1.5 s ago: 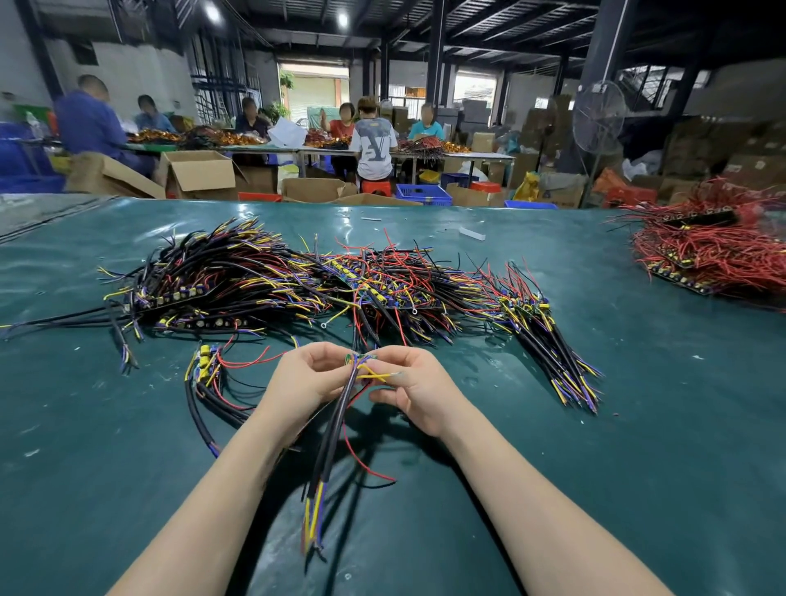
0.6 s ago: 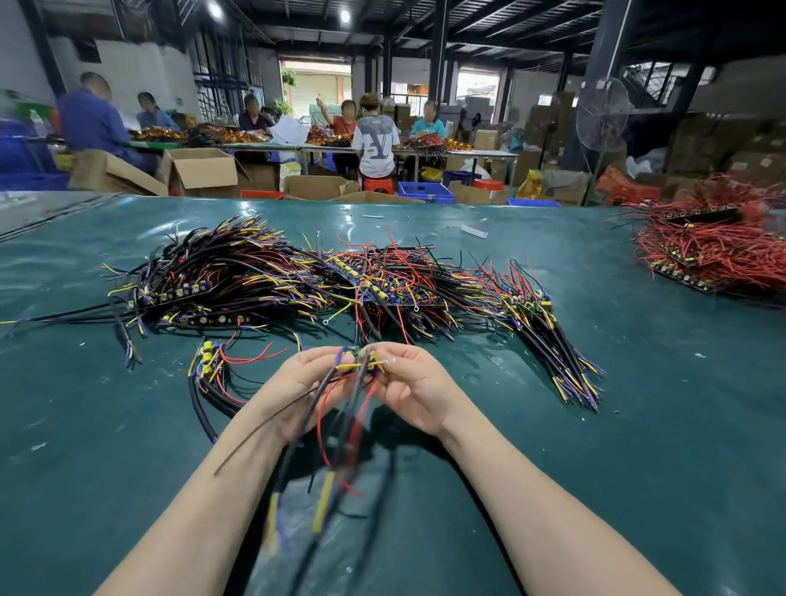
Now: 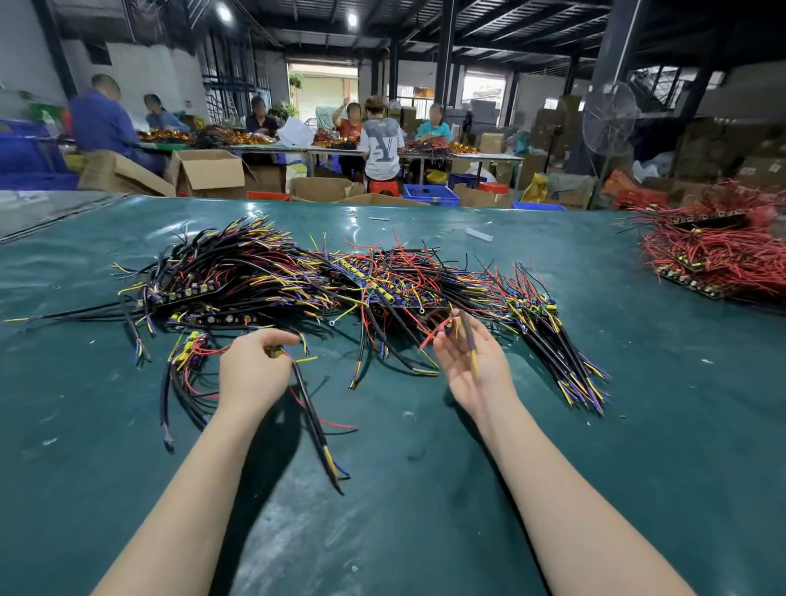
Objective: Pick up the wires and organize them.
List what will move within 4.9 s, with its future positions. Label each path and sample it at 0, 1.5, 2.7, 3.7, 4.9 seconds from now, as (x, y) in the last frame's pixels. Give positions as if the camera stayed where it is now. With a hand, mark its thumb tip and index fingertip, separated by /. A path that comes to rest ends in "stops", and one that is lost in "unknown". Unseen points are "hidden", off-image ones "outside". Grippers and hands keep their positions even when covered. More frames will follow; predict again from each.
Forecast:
black cable with small circuit board and red leads: (464, 324) (379, 387) (403, 401) (393, 420) (368, 430)
black cable with small circuit board and red leads: (296, 371) (249, 417) stops
left hand: (278, 356)/(298, 339) (369, 388)/(363, 378) (393, 367)/(395, 371) (388, 375)/(394, 375) (376, 385)/(397, 377)
right hand: (450, 319)/(452, 315) (358, 378)/(351, 374) (389, 347)/(389, 351) (399, 344)/(402, 342) (446, 326)/(458, 323)

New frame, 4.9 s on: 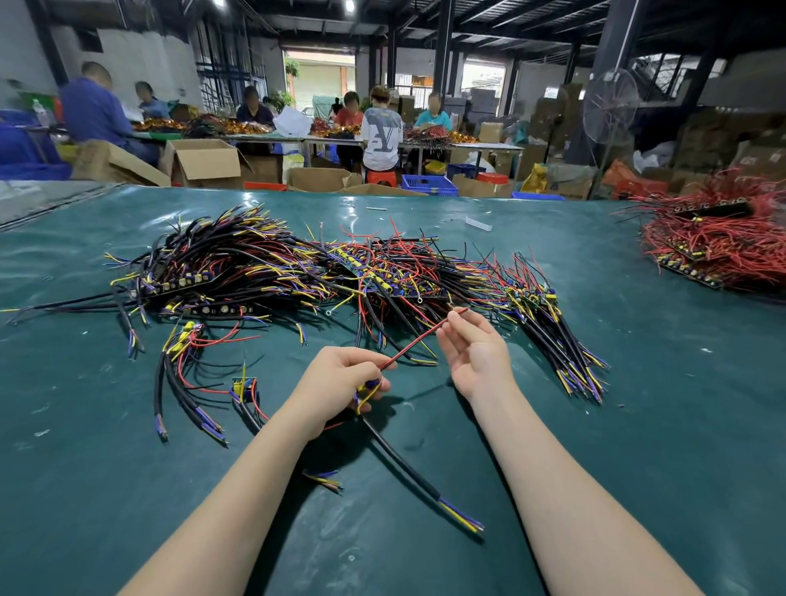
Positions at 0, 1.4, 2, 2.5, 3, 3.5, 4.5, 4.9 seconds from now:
black cable with small circuit board and red leads: (365, 420) (356, 402) (358, 411) (364, 423) (366, 379) (370, 358) (352, 352) (352, 349)
left hand: (373, 375)/(394, 367) (372, 352)/(385, 358) (389, 363)/(395, 369) (393, 372)/(403, 381) (363, 335)/(366, 339) (332, 323)/(334, 334) (326, 306)/(325, 331) (326, 306)/(324, 325)
right hand: (444, 316)/(456, 312) (369, 343)/(366, 347) (426, 317)/(425, 313) (463, 307)/(456, 310) (370, 338)/(369, 354) (367, 359)/(359, 351) (351, 354)/(349, 352) (355, 348)/(353, 347)

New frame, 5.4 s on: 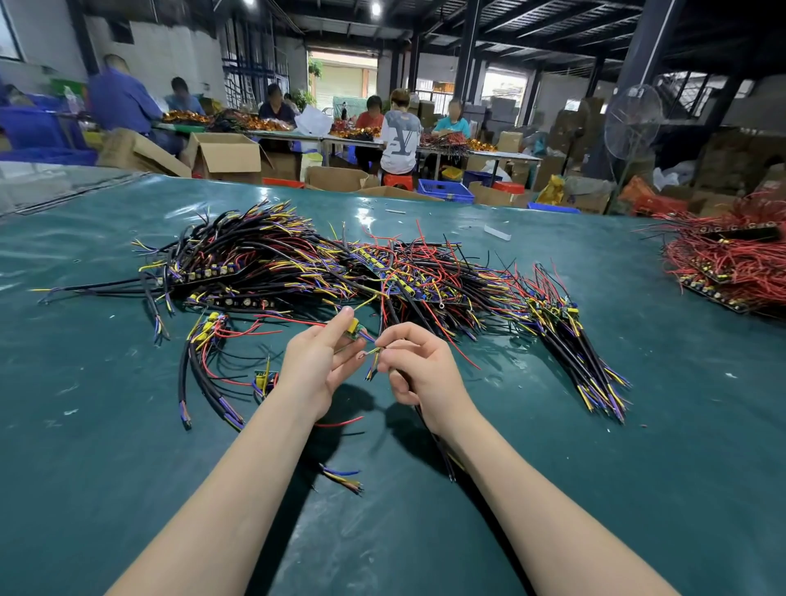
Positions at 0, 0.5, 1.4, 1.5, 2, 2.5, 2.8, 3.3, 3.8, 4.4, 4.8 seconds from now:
black cable with small circuit board and red leads: (377, 350) (380, 343) (385, 359) (375, 358) (342, 358) (318, 338) (321, 344) (312, 363) (383, 389) (389, 374) (388, 386)
left hand: (351, 307)/(350, 322) (360, 303)/(362, 315) (367, 319)/(356, 314) (367, 321)/(345, 309) (338, 313)/(329, 310) (292, 296)/(279, 291) (303, 298)/(287, 288) (341, 318)/(325, 312) (405, 370)/(399, 362) (399, 371)/(406, 371) (399, 384)/(396, 383)
right hand: (378, 354)/(379, 346) (379, 338)/(386, 344) (377, 347)/(372, 357) (371, 353)/(369, 364) (349, 375)/(344, 395) (379, 387)/(374, 405) (362, 416)/(367, 439) (373, 370)/(372, 398) (408, 341)/(404, 345) (416, 341)/(416, 338) (429, 340)/(434, 333)

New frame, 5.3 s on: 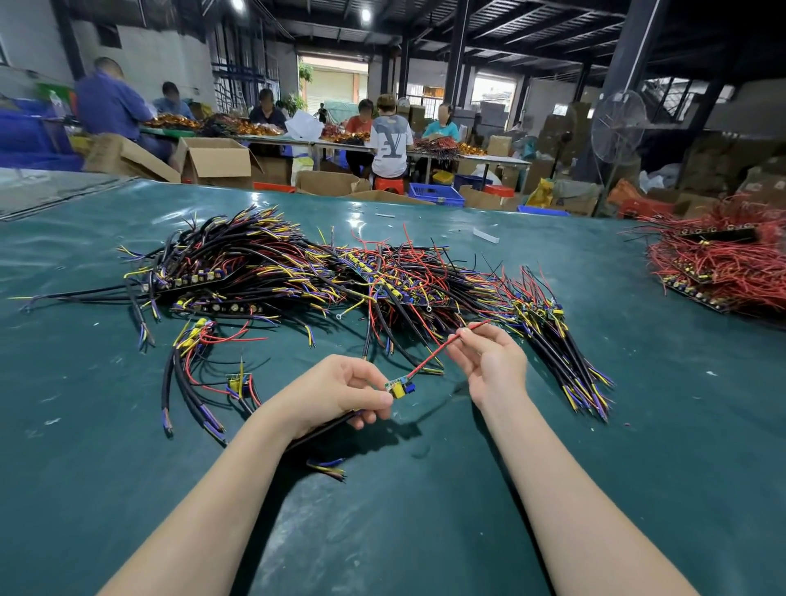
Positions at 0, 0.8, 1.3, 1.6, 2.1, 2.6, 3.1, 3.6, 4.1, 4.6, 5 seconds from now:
black cable with small circuit board and red leads: (378, 396) (350, 374) (377, 386) (380, 381) (383, 368) (384, 370) (395, 372) (451, 352) (455, 343) (450, 358) (446, 361)
left hand: (388, 399)/(384, 396) (371, 353)/(372, 353) (394, 371)/(396, 372) (394, 364)/(404, 372) (387, 361)/(396, 376) (391, 359)/(393, 381) (397, 372)/(407, 386) (395, 385)/(398, 410) (377, 369)/(391, 388) (376, 443)/(377, 459) (381, 437)/(389, 434)
right hand: (456, 333)/(469, 327) (407, 327)/(400, 334) (390, 341)/(405, 340) (392, 335)/(402, 343) (381, 346)/(390, 358) (388, 343)/(400, 359) (413, 332)/(426, 341) (475, 323)/(481, 336) (482, 322)/(484, 335) (466, 323)/(467, 335) (460, 325)/(464, 337)

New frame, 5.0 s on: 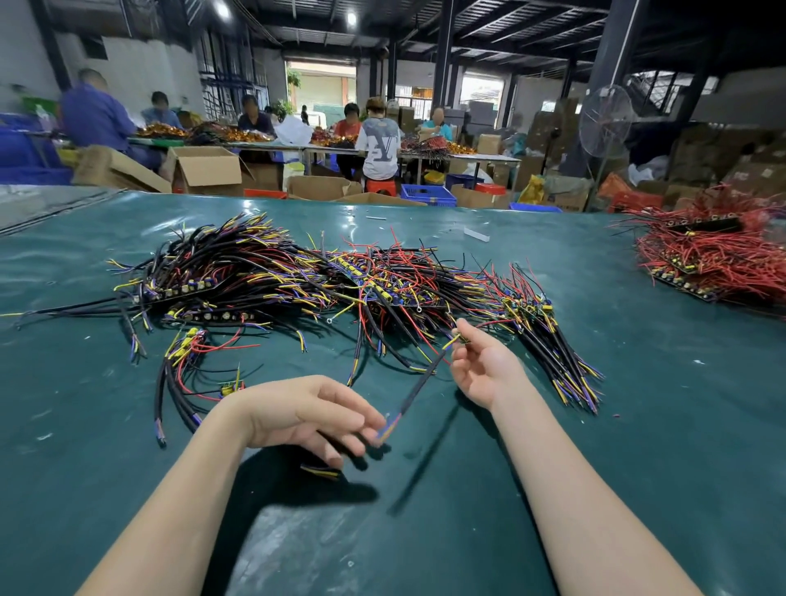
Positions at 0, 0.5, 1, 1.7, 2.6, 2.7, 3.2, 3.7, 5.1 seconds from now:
black cable with small circuit board and red leads: (438, 359) (412, 372) (391, 381) (385, 381) (392, 383) (390, 387) (389, 374) (372, 375) (373, 336)
left hand: (373, 437)/(382, 433) (397, 428)/(407, 431) (401, 351)/(408, 372) (393, 350)/(401, 366) (403, 388)/(406, 399) (402, 389)/(409, 398) (365, 343)/(374, 348) (333, 336)/(327, 338) (275, 336)/(255, 323)
right hand: (451, 323)/(455, 334) (414, 329)/(415, 339) (391, 334)/(395, 345) (389, 331)/(379, 346) (386, 350)/(381, 351) (387, 356)/(376, 356) (367, 362)/(375, 355) (346, 373)/(356, 358) (371, 340)/(366, 338)

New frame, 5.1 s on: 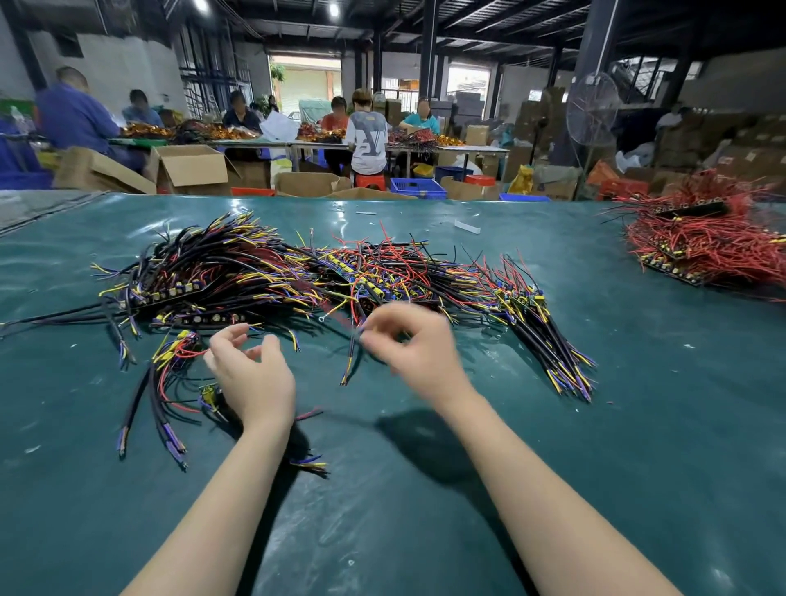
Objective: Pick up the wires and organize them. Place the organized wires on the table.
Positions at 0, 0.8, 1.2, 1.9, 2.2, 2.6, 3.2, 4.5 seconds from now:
black cable with small circuit board and red leads: (364, 334) (530, 315) (536, 321) stops
black cable with small circuit board and red leads: (221, 414) (221, 414) (227, 418) (369, 382) (383, 379) (368, 403) (357, 413) (356, 426)
left hand: (265, 337)/(245, 325) (318, 357)/(323, 347) (250, 364)/(257, 344) (363, 337)/(349, 347) (378, 356)/(370, 356) (370, 383)/(376, 361) (378, 360)/(385, 357) (379, 369)/(396, 363)
right hand: (362, 337)/(358, 337) (537, 293)/(531, 286) (424, 332)/(411, 319) (346, 367)/(346, 357) (364, 353)/(364, 344) (373, 347)/(372, 346) (367, 345)/(367, 353) (401, 331)/(410, 322)

